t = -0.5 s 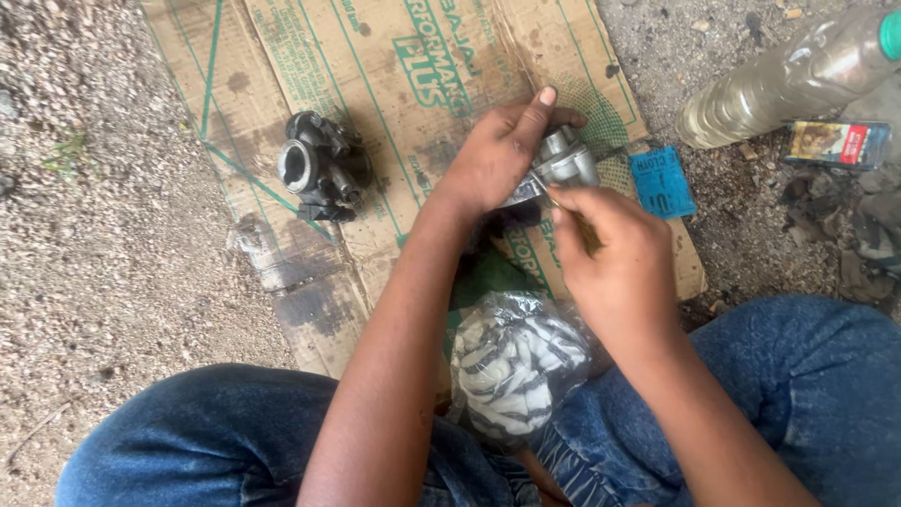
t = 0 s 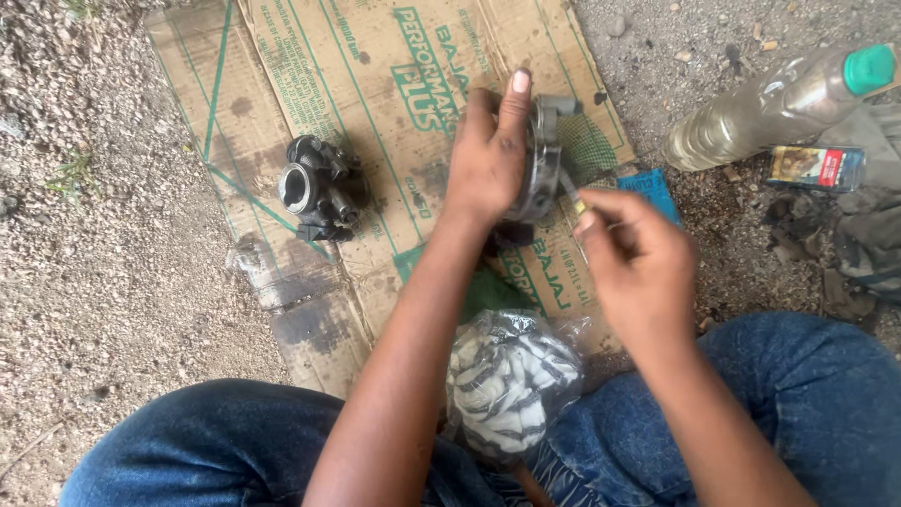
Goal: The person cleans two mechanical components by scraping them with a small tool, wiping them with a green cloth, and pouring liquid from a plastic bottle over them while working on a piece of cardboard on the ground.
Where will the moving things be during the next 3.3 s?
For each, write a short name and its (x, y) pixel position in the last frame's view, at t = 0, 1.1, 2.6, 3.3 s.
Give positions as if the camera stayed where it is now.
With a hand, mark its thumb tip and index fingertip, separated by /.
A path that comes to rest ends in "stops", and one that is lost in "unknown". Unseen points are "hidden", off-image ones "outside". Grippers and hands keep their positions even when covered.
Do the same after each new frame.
small thin scraping tool: (576, 200) (573, 181) (566, 200) (568, 191)
left hand: (519, 80)/(507, 112) (554, 124)/(542, 112) (542, 115)/(538, 111) (545, 112)/(525, 93)
right hand: (582, 220)/(580, 192) (591, 226)/(578, 182) (582, 242)/(571, 195) (586, 241)/(573, 190)

